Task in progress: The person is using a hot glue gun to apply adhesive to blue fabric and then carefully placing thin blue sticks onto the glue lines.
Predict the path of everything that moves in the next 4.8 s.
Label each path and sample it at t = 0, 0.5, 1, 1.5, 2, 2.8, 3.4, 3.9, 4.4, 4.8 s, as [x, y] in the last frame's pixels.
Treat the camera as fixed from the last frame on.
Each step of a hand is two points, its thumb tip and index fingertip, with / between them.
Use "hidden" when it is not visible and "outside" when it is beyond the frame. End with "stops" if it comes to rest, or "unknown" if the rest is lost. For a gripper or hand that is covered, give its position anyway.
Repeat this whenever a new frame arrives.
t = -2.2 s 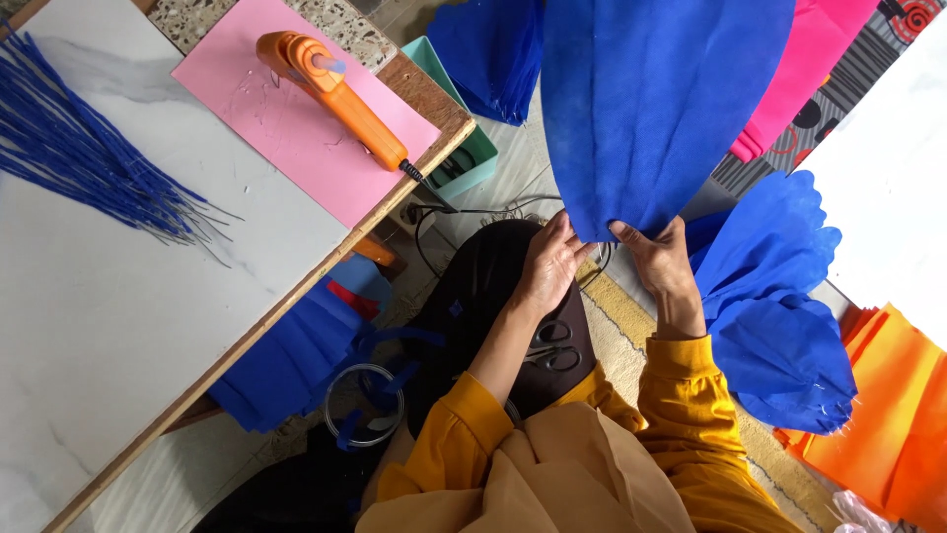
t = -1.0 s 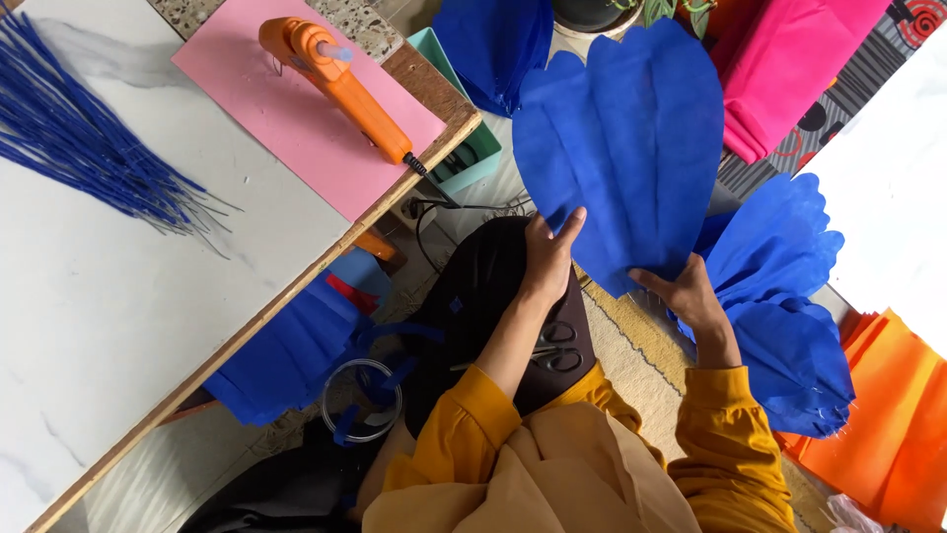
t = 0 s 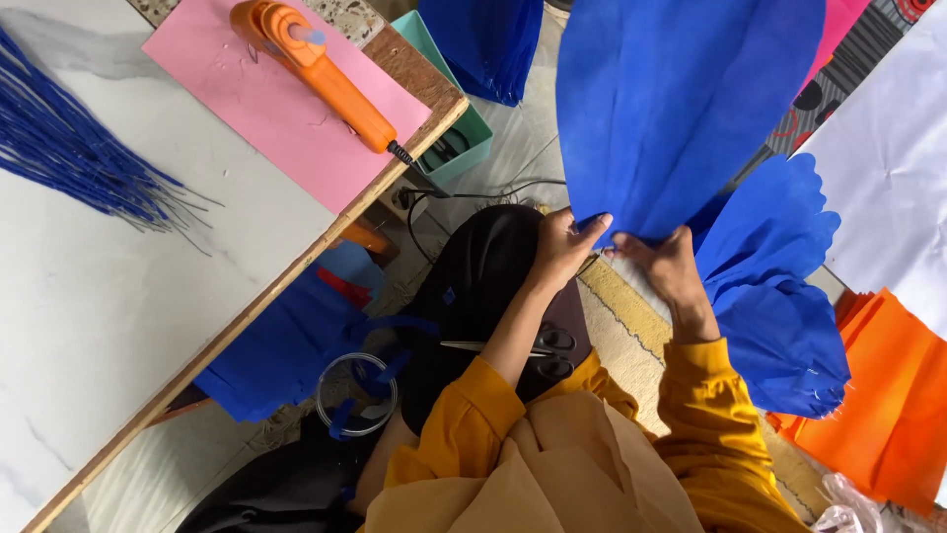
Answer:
blue ribbed fabric petal: [678, 96] [683, 103] [638, 92] [699, 91] [636, 144] [581, 195] stops
left hand: [608, 217]/[600, 229] [604, 214]/[596, 218] [595, 222]/[588, 225] [597, 228]/[575, 190] [610, 250]/[598, 214] outside outside outside outside [26, 463]/outside
right hand: [602, 237]/[610, 232] [610, 236]/[642, 192] [608, 219]/[624, 204] [640, 190]/[653, 179] [644, 217]/[667, 206] outside outside outside outside [52, 175]/[70, 172]

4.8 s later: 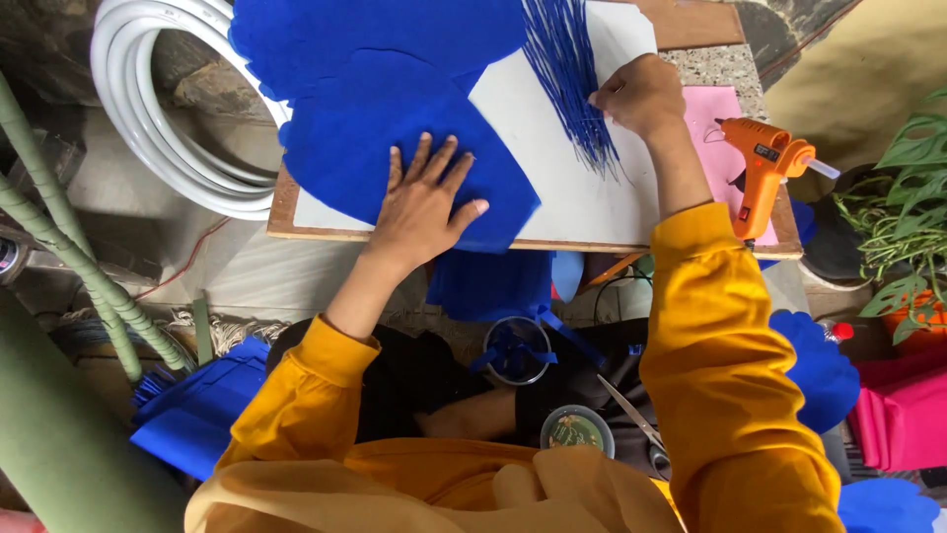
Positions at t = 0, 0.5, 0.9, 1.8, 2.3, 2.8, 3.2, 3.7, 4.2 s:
blue scalloped fabric petal sheet: [402, 148] [442, 161] stops
thin blue stick: [589, 81] [625, 58] [515, 61] [445, 181] [453, 190] [465, 190] [452, 184] stops
left hand: [485, 202]/[469, 155] [484, 181]/[489, 156] [539, 157]/[535, 142] [441, 203]/[413, 178] [432, 199]/[413, 169] [430, 195]/[413, 165] [416, 188]/[402, 156] stops
right hand: [591, 97]/[599, 103] [622, 22]/[622, 38] [518, 84]/[528, 91] [486, 191]/[478, 188] [524, 187]/[507, 186] [584, 247]/[584, 234] [570, 242]/[563, 233] [576, 238]/[556, 232] [594, 243]/[606, 237]

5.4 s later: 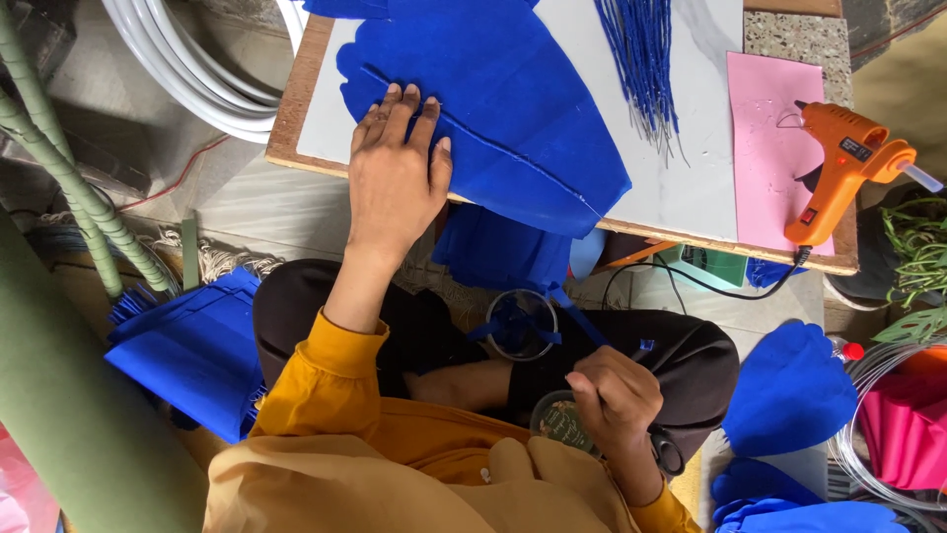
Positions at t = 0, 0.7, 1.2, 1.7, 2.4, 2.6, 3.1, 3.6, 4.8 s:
thin blue stick: hidden hidden hidden hidden [681, 15] [721, 4] [719, 28] [565, 60] [501, 118]
left hand: [444, 139]/[434, 100] [442, 139]/[431, 100] [440, 141]/[429, 101] [444, 140]/[435, 101] [439, 139]/[431, 100] [439, 141]/[431, 101] [440, 142]/[432, 103] [445, 144]/[434, 104] [509, 122]/[451, 79]
right hand: [568, 372]/[580, 389] [582, 182]/[574, 159] [725, 248]/[720, 248] [702, 168]/[703, 157] [721, 79]/[705, 76] [728, 90]/[711, 87] [704, 116]/[700, 112] [633, 169]/[629, 160] [610, 199]/[604, 182]

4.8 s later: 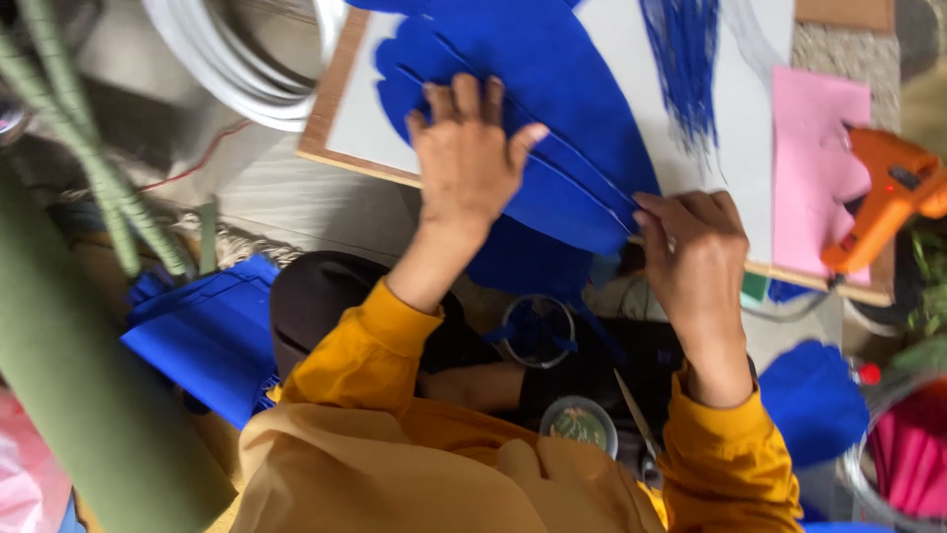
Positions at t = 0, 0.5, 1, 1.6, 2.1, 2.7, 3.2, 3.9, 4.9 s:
thin blue stick: hidden hidden hidden hidden hidden hidden [713, 52] [803, 33] [563, 99]
right hand: [645, 212]/[640, 196] [661, 237]/[660, 226] [666, 242]/[662, 231] [668, 247]/[666, 227] [635, 293]/[634, 269] [746, 99]/[736, 88] [704, 83]/[712, 86] [811, 32]/[808, 37] [634, 169]/[635, 165]

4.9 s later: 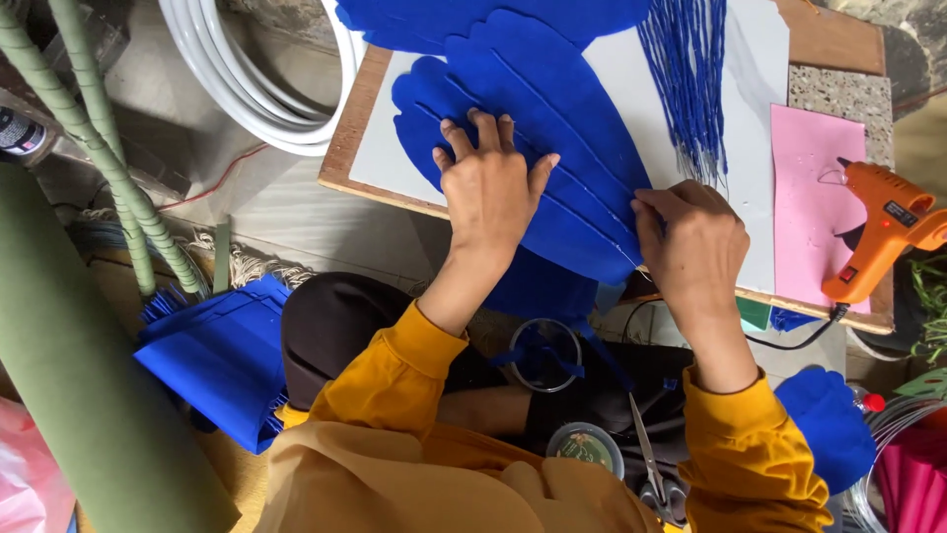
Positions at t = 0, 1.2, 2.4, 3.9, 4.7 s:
thin blue stick: [573, 138] [600, 172] [584, 137] stops
right hand: [641, 204]/[642, 201] [729, 256]/[707, 233] [666, 239]/[658, 225] [716, 260]/[708, 241] [715, 265]/[707, 246]

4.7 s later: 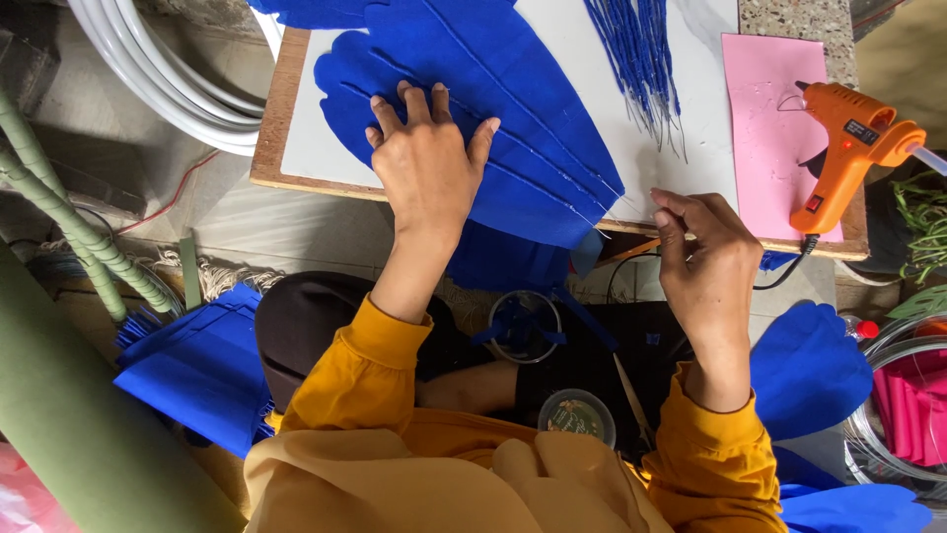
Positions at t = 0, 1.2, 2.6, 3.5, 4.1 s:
thin blue stick: [518, 102] hidden [463, 200] [513, 131] [550, 145]
orange hot glue gun: [852, 144] [852, 144] [852, 144] [849, 144] [786, 312]
narrow blue fabric strip: hidden hidden [581, 332] [633, 209] [633, 209]
left hand: [495, 118]/[432, 88] [585, 309]/[595, 298] [476, 358]/[490, 318] [529, 322]/[540, 281] [562, 296]/[567, 260]
right hand: [663, 212]/[653, 193] [632, 328]/[632, 330] [682, 315]/[682, 326] [804, 150]/[830, 173] [757, 331]/[750, 292]

